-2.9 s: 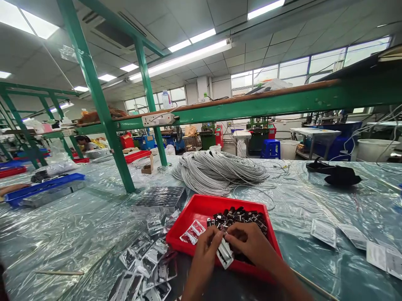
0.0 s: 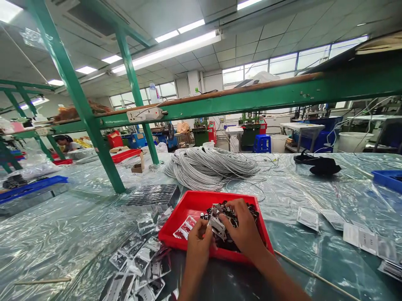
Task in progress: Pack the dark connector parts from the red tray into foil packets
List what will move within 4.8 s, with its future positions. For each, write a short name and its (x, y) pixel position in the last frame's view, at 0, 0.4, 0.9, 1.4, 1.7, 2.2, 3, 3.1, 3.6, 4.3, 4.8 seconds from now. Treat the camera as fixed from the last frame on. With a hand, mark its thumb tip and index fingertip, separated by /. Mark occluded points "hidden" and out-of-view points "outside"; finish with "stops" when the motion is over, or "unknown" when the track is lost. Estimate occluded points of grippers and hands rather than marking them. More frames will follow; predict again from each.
foil blister packet: (217, 222) (214, 236) (211, 230) (215, 230) (200, 221) hidden hidden hidden hidden hidden hidden
foil blister packet: (308, 219) (308, 219) (308, 219) (308, 219) (308, 219) (308, 219) (306, 252) (302, 286) outside outside outside
thin wooden stick: (314, 274) (314, 274) (314, 274) (306, 273) (302, 272) (297, 271) (331, 251) (332, 257) outside (304, 297) (297, 297)
left hand: (214, 223)/(213, 230) (216, 227)/(215, 235) (213, 225)/(211, 233) (214, 230)/(214, 236) (197, 220)/(198, 229) (162, 217)/(168, 216) (202, 222)/(202, 221) (212, 233)/(212, 232) outside outside outside
right hand: (221, 215)/(223, 209) (217, 232)/(218, 230) (217, 228)/(211, 228) (218, 229)/(215, 232) (222, 216)/(224, 218) (311, 269)/(300, 264) (309, 285)/(303, 276) outside/(302, 295) (289, 266)/(293, 291) (269, 274)/outside (266, 276)/outside

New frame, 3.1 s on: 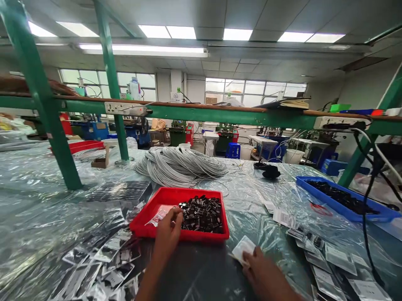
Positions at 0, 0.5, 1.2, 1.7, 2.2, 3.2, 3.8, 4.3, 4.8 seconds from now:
foil blister packet: (244, 250) (235, 273) (227, 278) (227, 280) (234, 273) (234, 272) (236, 275) (229, 271) (197, 215)
thin wooden stick: (258, 221) (247, 240) (237, 236) (234, 238) (245, 229) (248, 235) (246, 231) (255, 254) hidden
left hand: (184, 216)/(184, 216) (240, 291)/(233, 262) (234, 289)/(219, 267) (233, 287)/(223, 270) (241, 291)/(224, 260) (239, 286)/(228, 265) (241, 279)/(234, 261) (236, 286)/(225, 261) (195, 209)/(197, 213)
right hand: (248, 264)/(243, 257) (235, 232)/(236, 248) (223, 241)/(231, 262) (221, 243)/(228, 265) (232, 234)/(241, 251) (236, 243)/(246, 262) (234, 239)/(242, 257) (249, 251)/(255, 257) (198, 216)/(193, 209)

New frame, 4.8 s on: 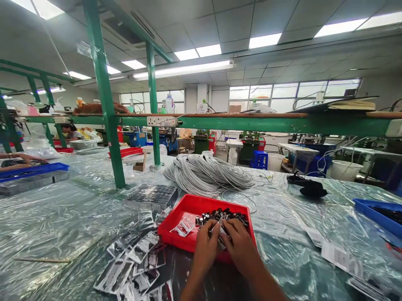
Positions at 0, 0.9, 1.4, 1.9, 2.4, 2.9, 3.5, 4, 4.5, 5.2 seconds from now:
foil blister packet: (222, 232) (216, 236) (208, 227) (217, 225) (214, 229) (218, 242) (213, 236) (212, 231) (214, 236) (218, 216)
left hand: (219, 225)/(221, 229) (215, 225)/(216, 231) (205, 223)/(206, 220) unknown
right hand: (223, 233)/(217, 223) (224, 224)/(219, 225) (226, 220)/(227, 219) (221, 220)/(219, 217) (216, 227)/(218, 225) (221, 233)/(222, 235) (216, 231)/(216, 231) (218, 230)/(213, 228) (222, 228)/(220, 233) (220, 220)/(222, 234)

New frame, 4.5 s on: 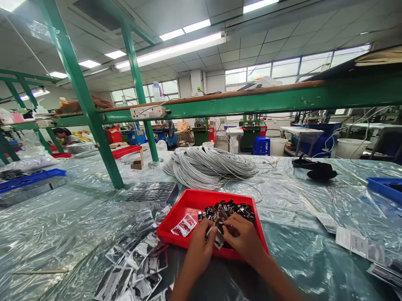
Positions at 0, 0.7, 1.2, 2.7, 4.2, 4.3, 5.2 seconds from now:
foil blister packet: (218, 233) (220, 212) (216, 217) hidden hidden hidden hidden
thin wooden stick: hidden hidden hidden (297, 293) outside outside outside
left hand: (216, 227)/(216, 233) (216, 223)/(218, 228) (214, 224)/(213, 232) (179, 213)/(182, 219) outside outside outside
right hand: (226, 224)/(225, 229) (223, 217)/(227, 230) (220, 222)/(223, 230) outside outside outside outside

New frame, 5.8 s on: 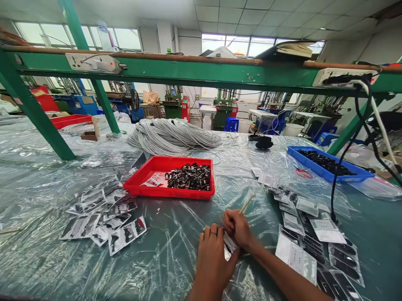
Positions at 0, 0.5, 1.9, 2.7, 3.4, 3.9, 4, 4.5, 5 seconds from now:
foil blister packet: (229, 245) (216, 236) (174, 188) (181, 175) (175, 182) (176, 184) (171, 177) (178, 168) (173, 172)
thin wooden stick: (245, 207) hidden (227, 180) stops
left hand: (234, 249)/(227, 235) (219, 244)/(212, 228) (174, 177)/(174, 183) (175, 175)/(179, 178) (175, 176)/(175, 181) (174, 175)/(175, 182) (170, 174)/(171, 180) (173, 174)/(176, 181) (173, 175)/(174, 182)

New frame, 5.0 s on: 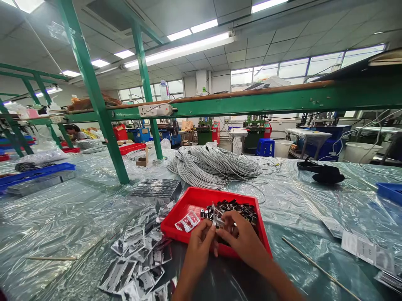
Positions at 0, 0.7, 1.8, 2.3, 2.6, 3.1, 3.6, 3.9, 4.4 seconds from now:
thin wooden stick: (319, 268) (319, 268) hidden hidden hidden hidden outside outside outside
clear and silver packet: (187, 222) (187, 222) (218, 255) outside outside (119, 284) outside stops
left hand: (217, 225)/(218, 235) (155, 217)/(158, 216) (224, 244)/(228, 241) outside outside/(115, 300) outside/(115, 280) outside outside outside
right hand: (220, 225)/(224, 220) (234, 217)/(230, 214) (323, 266)/(311, 259) unknown

